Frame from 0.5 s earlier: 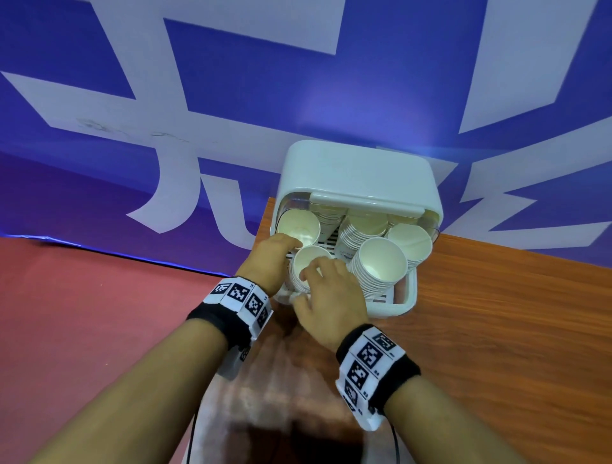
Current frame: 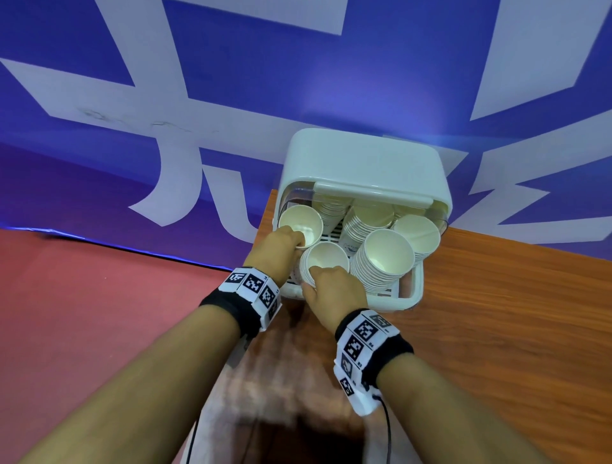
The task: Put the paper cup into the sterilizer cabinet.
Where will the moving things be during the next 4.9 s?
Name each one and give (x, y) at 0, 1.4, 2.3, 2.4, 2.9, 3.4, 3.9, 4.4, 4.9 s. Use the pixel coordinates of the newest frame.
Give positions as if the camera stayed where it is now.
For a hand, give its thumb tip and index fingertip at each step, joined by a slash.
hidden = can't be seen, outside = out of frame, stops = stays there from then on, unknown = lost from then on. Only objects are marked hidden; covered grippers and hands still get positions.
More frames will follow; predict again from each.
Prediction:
stack of white paper cups: (322, 263) (319, 224) (327, 240) (329, 238) (323, 241) (321, 239) (319, 243) stops
tall stack of white paper cups: (382, 260) (382, 260) (382, 259) (383, 259) (369, 259) stops
stack of white paper cups: (415, 238) (415, 238) (415, 238) (415, 238) (415, 238) (415, 240) (410, 244) (413, 262) (405, 265)
left hand: (297, 247)/(299, 242) (318, 261)/(310, 190) (360, 248)/(349, 205) (360, 245)/(353, 205) (346, 252)/(351, 222) (345, 226)/(340, 217) (345, 228)/(336, 223) (344, 224)/(333, 221) (367, 255)/(355, 220)
right hand: (304, 277)/(312, 276) (319, 255)/(318, 242) (371, 268)/(380, 250) (374, 278)/(389, 250) (379, 283)/(370, 273) (420, 269)/(414, 245) (413, 263)/(404, 257) (397, 274)/(402, 258) (368, 249)/(383, 226)

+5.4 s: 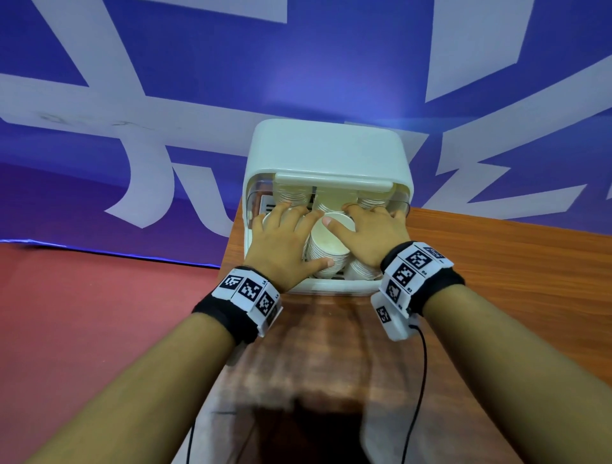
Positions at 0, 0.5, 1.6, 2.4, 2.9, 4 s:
tall stack of white paper cups: (331, 241) (329, 238) (330, 227) (330, 223) (332, 234) (333, 241)
stack of white paper cups: (364, 251) (361, 248) (366, 240) (369, 234) (372, 237) (373, 245)
left hand: (332, 258)/(319, 206) (333, 254)/(316, 206) (324, 246)/(307, 203) (323, 234)/(320, 225) (320, 246)/(323, 228) (321, 248)/(321, 214)
right hand: (327, 216)/(343, 212) (319, 217)/(349, 208) (359, 252)/(366, 208) (376, 250)/(376, 242) (374, 255)/(371, 241) (378, 256)/(375, 226)

